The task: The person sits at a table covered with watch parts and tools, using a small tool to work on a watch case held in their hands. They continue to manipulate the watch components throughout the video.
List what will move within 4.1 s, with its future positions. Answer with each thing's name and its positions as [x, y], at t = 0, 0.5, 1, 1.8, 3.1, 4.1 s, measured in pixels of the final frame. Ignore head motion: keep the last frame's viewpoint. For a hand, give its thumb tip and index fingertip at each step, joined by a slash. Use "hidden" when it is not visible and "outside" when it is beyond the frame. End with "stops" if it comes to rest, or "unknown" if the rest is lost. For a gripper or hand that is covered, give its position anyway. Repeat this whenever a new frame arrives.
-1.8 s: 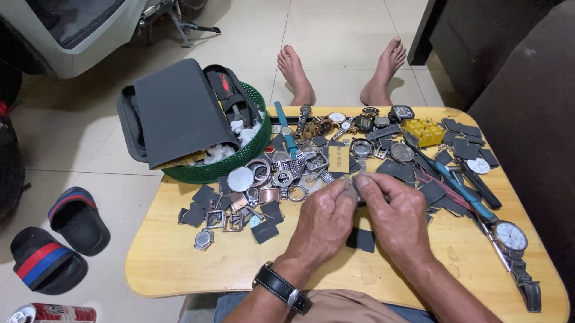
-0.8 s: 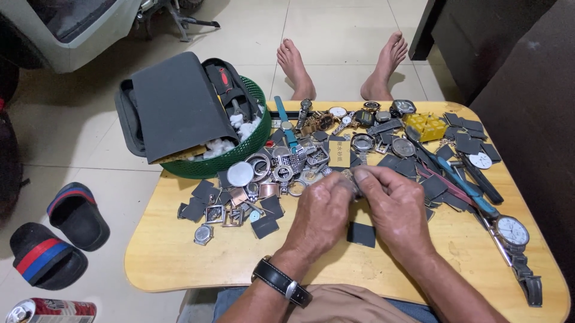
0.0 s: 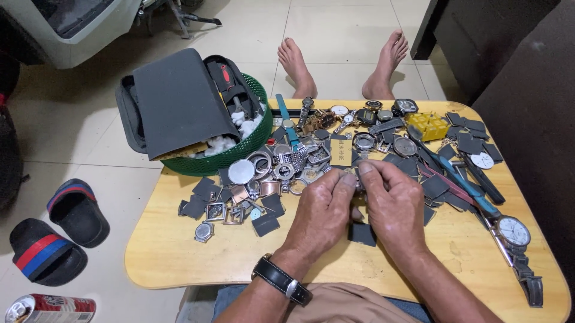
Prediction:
left hand: [351, 177]/[362, 194] [348, 173]/[360, 189] [356, 177]/[365, 191] [350, 175]/[361, 189] [353, 179]/[360, 191] [351, 168]/[364, 180]
right hand: [372, 168]/[363, 164] [370, 164]/[363, 164] [375, 164]/[367, 167] [366, 163]/[361, 164] [364, 165]/[360, 167] [363, 155]/[360, 162]

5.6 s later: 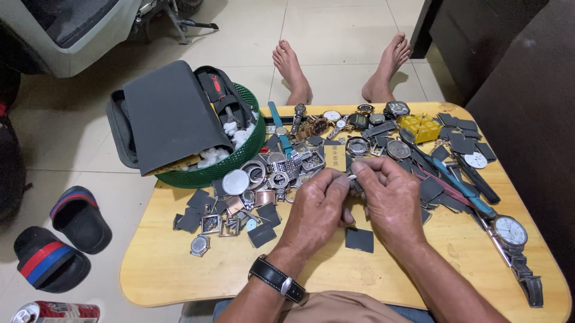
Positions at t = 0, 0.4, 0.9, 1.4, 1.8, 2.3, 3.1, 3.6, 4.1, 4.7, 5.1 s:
left hand: [343, 178]/[356, 186] [343, 184]/[357, 191] [348, 185]/[361, 195] [337, 178]/[351, 188] [348, 186]/[355, 197] [342, 185]/[352, 197] [351, 192]/[354, 198] [354, 197]/[350, 192] [352, 199]/[340, 182] [329, 176]/[334, 174] [335, 180]/[343, 178]
right hand: [359, 165]/[357, 165] [356, 172]/[352, 164] [361, 166]/[359, 161] [363, 167]/[359, 166] [360, 166]/[358, 165] [354, 172]/[353, 166] [351, 172]/[347, 169] [354, 173]/[354, 164] [352, 183]/[349, 167] [351, 181]/[352, 165] [359, 172]/[361, 161]

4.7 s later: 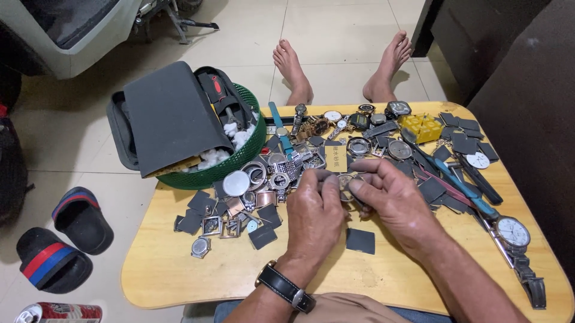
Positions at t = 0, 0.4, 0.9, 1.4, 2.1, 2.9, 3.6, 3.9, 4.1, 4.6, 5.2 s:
round silver watch case: [348, 188] [354, 192] [349, 189] [354, 192] [355, 190] [349, 185] [343, 185] [347, 187] [353, 190] [351, 187] [363, 199]
left hand: [329, 178]/[334, 176] [335, 182]/[343, 180] [336, 183]/[338, 183] [340, 186]/[342, 185] [342, 187]/[345, 184] [335, 181]/[337, 183] [330, 182]/[324, 164] [336, 184]/[340, 174] [341, 185]/[345, 178] [336, 180]/[339, 180] [355, 185]/[354, 188]
right hand: [351, 183]/[352, 167] [359, 173]/[361, 163] [358, 179]/[357, 160] [363, 172]/[361, 161] [360, 171]/[361, 161] [354, 181]/[358, 159] [353, 186]/[355, 163] [354, 182]/[356, 162] [357, 170]/[356, 162] [351, 177]/[357, 164] [358, 168]/[354, 161]

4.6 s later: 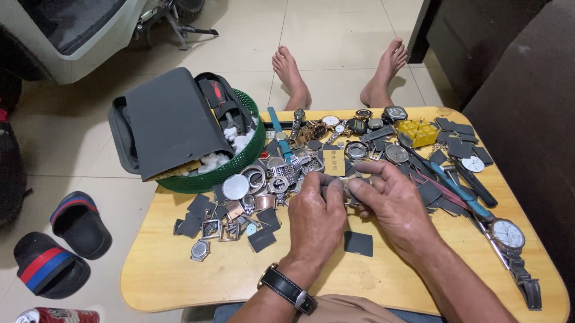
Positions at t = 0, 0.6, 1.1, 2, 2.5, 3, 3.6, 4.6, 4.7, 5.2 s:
round silver watch case: [350, 191] [362, 203] [349, 194] [354, 192] [353, 193] [356, 195] [350, 191] [338, 185] [340, 186] [352, 189]
left hand: [334, 184]/[338, 185] [353, 189]/[353, 193] [334, 186]/[341, 184] [338, 187]/[346, 186] [337, 187]/[343, 190] [340, 189]/[345, 192] [334, 184]/[338, 185] [330, 182]/[328, 180] [330, 183]/[329, 178] [341, 182]/[343, 189]
right hand: [350, 181]/[356, 169] [357, 172]/[353, 165] [355, 182]/[356, 168] [365, 174]/[368, 167] [363, 179]/[366, 167] [366, 172]/[371, 168] [357, 180]/[363, 170] [352, 190]/[360, 168] [350, 193]/[357, 175] [364, 172]/[368, 167]

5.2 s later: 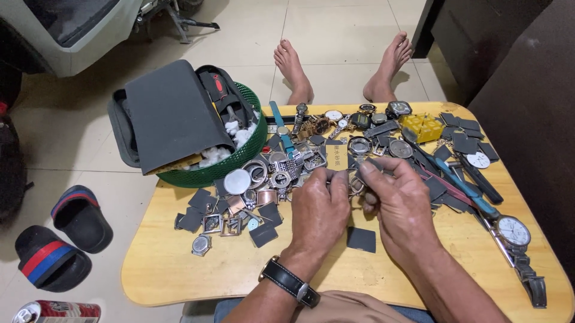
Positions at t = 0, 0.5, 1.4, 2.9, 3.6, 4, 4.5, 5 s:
small folded piece of dark sandpaper: [358, 166] [360, 169] [360, 169] [360, 167] [364, 175] stops
left hand: [342, 175]/[344, 183] [338, 174]/[347, 176] [341, 173]/[345, 177] [341, 175]/[348, 175] [352, 180]/[355, 177] stops

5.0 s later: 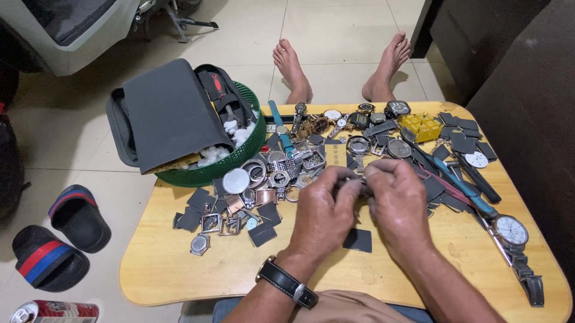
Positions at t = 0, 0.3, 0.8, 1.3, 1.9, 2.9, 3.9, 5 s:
round silver watch case: [358, 184] [349, 183] [356, 183] [349, 179] [355, 183] [357, 183] [360, 186] [348, 176]
left hand: [353, 183]/[356, 179] [335, 173]/[340, 173] [342, 176]/[343, 176] [335, 173]/[338, 166] [344, 175]/[347, 174] [347, 176]/[353, 175] [349, 177]/[355, 175] [336, 171]/[339, 169]
right hand: [372, 174]/[371, 166] [362, 170]/[362, 161] [368, 162]/[369, 157] [367, 160]/[366, 158] [365, 163]/[370, 157] [368, 163]/[365, 156] [370, 165]/[365, 157] [364, 161]/[364, 160]

